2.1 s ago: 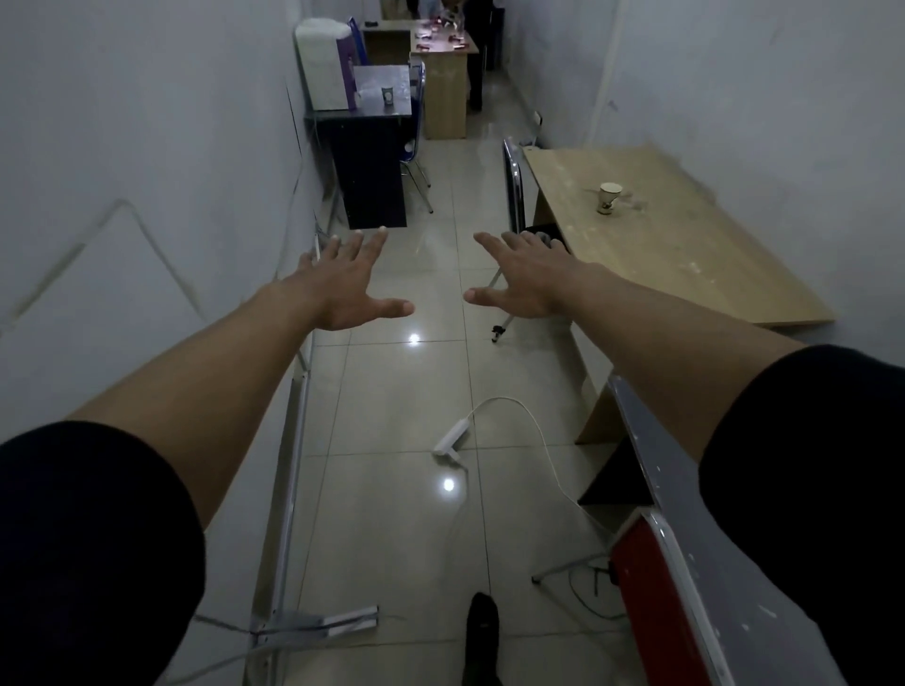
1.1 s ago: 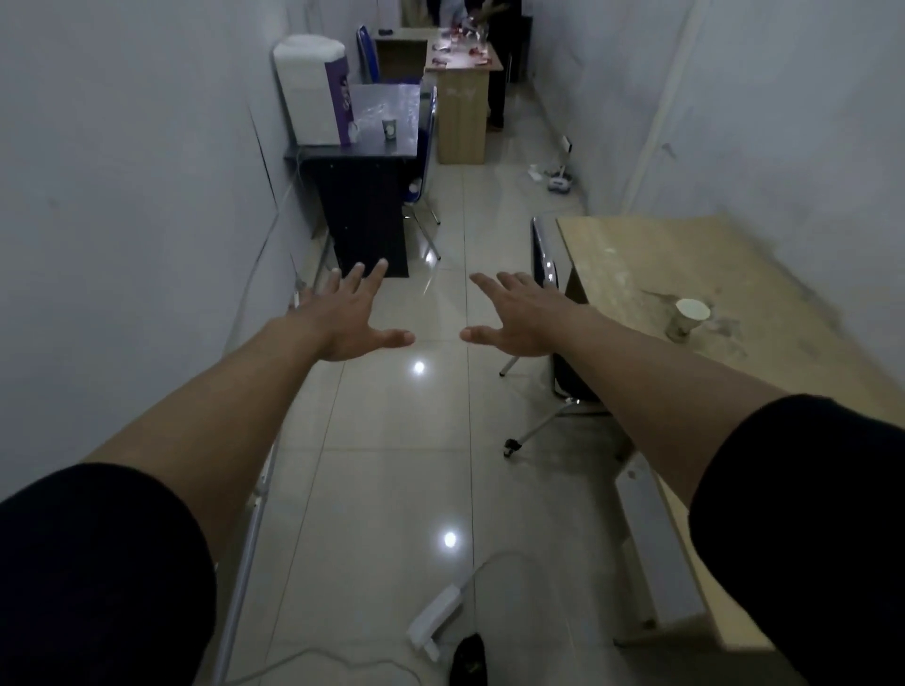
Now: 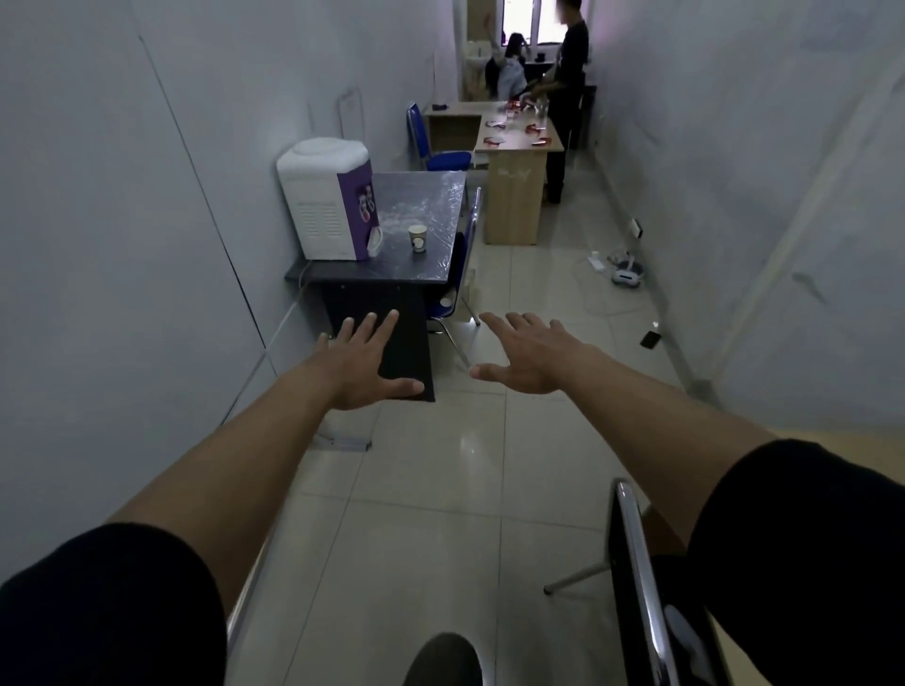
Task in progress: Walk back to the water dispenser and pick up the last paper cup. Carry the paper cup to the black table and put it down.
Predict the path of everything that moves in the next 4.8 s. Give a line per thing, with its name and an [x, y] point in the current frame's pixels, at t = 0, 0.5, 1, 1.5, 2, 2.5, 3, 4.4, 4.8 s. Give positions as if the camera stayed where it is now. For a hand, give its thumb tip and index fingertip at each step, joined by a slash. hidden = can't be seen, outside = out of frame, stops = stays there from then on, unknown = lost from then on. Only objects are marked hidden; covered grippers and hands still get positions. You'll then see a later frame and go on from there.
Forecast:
patterned paper cup: [417, 238] [417, 238] [417, 238] [417, 238] [417, 238] [417, 238] [417, 243] [331, 213] [243, 170]
left hand: [420, 386]/[391, 309] [424, 267]/[401, 230] [436, 227]/[418, 200] [442, 209]/[423, 191] [421, 217]/[400, 203] [423, 239]/[406, 231] [424, 248]/[412, 244] [347, 223]/[337, 216] [265, 180]/[249, 185]
right hand: [471, 369]/[484, 309] [447, 264]/[457, 230] [454, 226]/[461, 203] [453, 210]/[456, 193] [426, 215]/[423, 199] [431, 240]/[421, 226] [423, 248]/[415, 243] [347, 221]/[328, 217] [270, 180]/[237, 171]

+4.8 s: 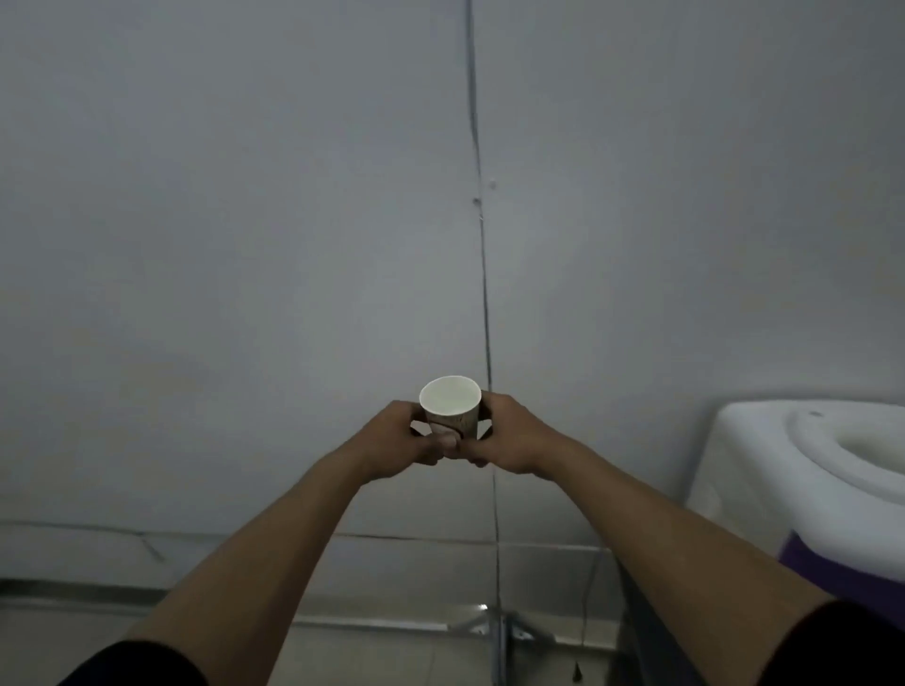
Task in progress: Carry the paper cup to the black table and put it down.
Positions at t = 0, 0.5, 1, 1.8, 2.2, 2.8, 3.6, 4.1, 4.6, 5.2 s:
patterned paper cup: [451, 406] [338, 294] [240, 266] outside outside outside outside outside outside outside
left hand: [452, 441]/[450, 425] [337, 315]/[339, 308] [244, 276]/[246, 279] outside outside outside outside outside outside outside
right hand: [448, 449]/[450, 400] [332, 329]/[333, 288] [242, 295]/[237, 270] outside outside outside outside outside outside outside

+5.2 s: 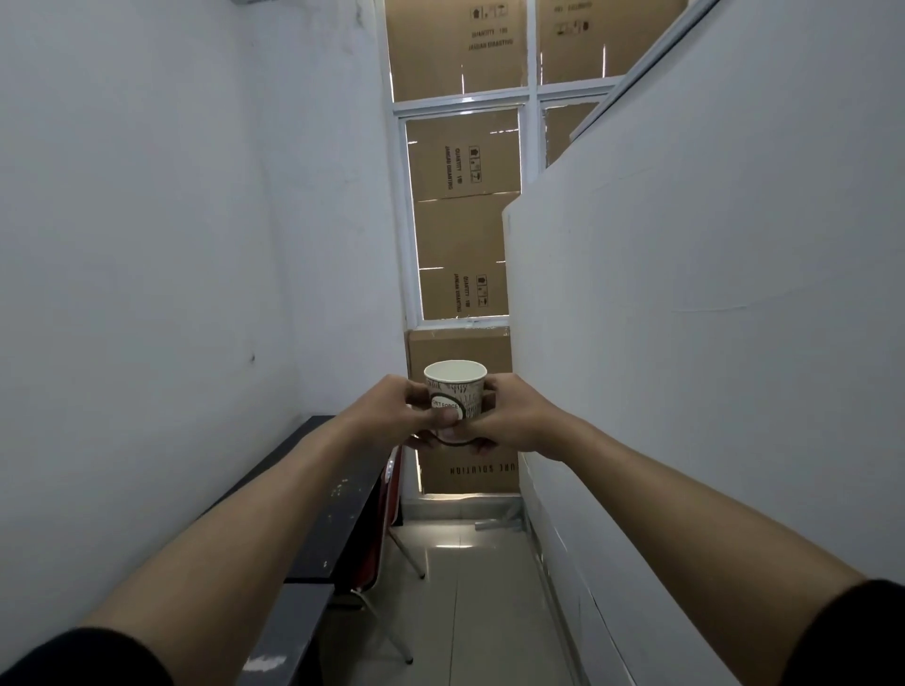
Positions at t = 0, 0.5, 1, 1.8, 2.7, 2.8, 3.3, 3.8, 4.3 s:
patterned paper cup: [455, 397] [441, 355] [432, 334] [448, 319] [433, 313] [430, 314] [401, 320] [357, 331] [319, 353]
left hand: [455, 412]/[456, 406] [439, 363]/[441, 362] [429, 338]/[430, 337] [448, 322]/[448, 320] [434, 314]/[432, 314] [430, 315]/[428, 315] [403, 323]/[400, 323] [361, 334]/[356, 333] [327, 355]/[317, 356]
right hand: [448, 435]/[448, 398] [436, 378]/[437, 357] [426, 347]/[430, 330] [446, 330]/[447, 319] [431, 320]/[431, 313] [428, 320]/[427, 314] [402, 327]/[399, 322] [363, 337]/[355, 332] [328, 360]/[317, 355]

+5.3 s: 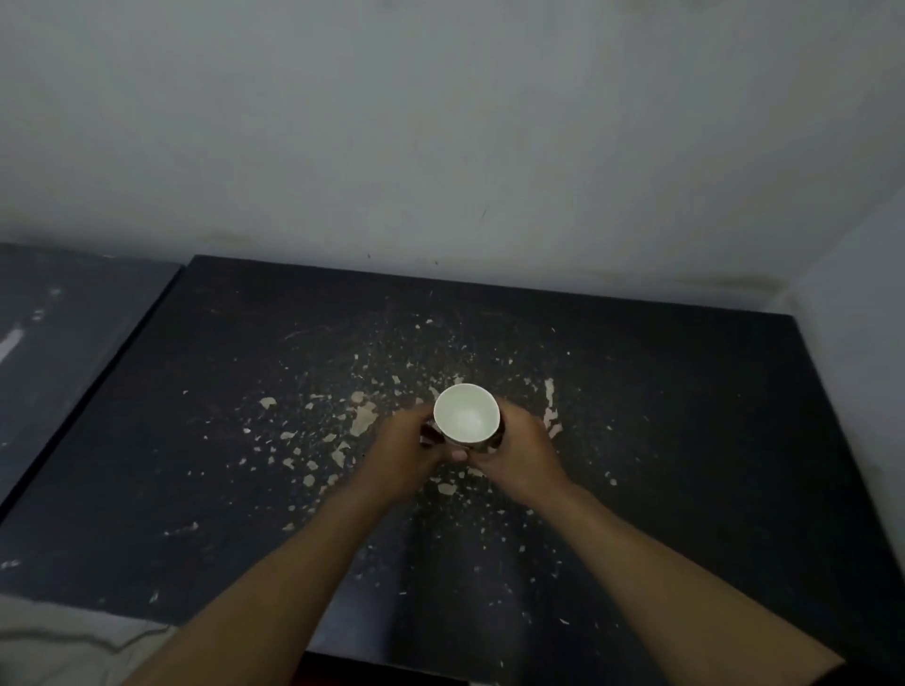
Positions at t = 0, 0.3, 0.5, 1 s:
patterned paper cup: [467, 417] [464, 449] stops
left hand: [460, 459]/[457, 419] [457, 487]/[455, 443] [456, 496]/[456, 451] [449, 531]/[438, 427]
right hand: [451, 452]/[465, 401] [456, 480]/[464, 431] [456, 486]/[463, 442] [462, 526]/[472, 422]

